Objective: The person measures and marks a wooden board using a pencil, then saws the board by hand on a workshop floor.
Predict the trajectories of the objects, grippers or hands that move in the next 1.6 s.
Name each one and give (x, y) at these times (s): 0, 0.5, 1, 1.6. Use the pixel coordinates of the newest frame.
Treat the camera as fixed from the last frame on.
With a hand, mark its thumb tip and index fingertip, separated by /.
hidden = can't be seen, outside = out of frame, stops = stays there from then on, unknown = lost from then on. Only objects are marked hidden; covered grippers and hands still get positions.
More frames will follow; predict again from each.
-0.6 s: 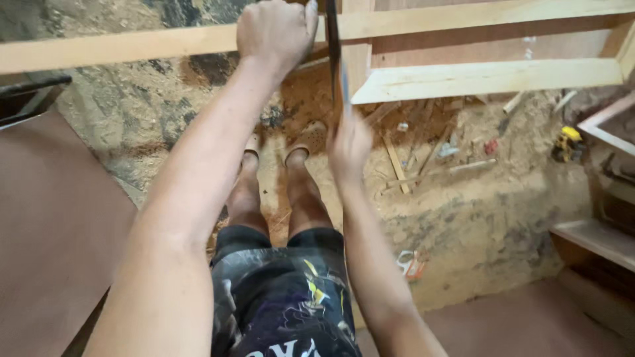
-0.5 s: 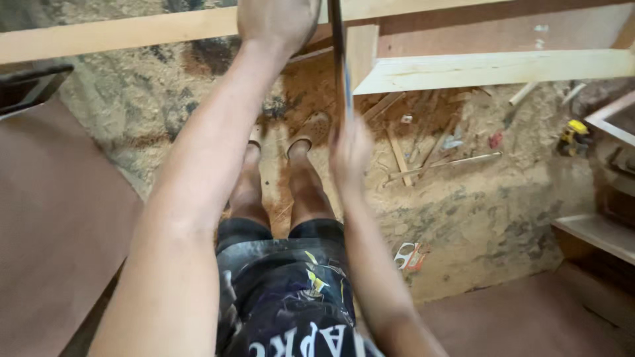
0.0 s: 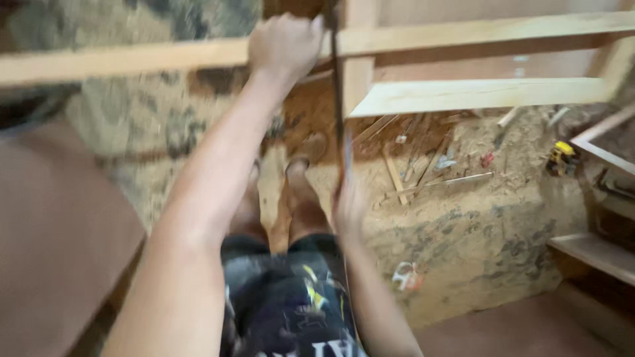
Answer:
hand saw: (339, 104) (331, 132) (331, 148) (327, 86)
left hand: (318, 21)/(296, 58) (309, 22)/(290, 61) (307, 38)/(287, 69) (306, 50)/(291, 64)
right hand: (343, 182)/(339, 185) (340, 209)/(330, 212) (339, 210)/(333, 203) (341, 170)/(336, 160)

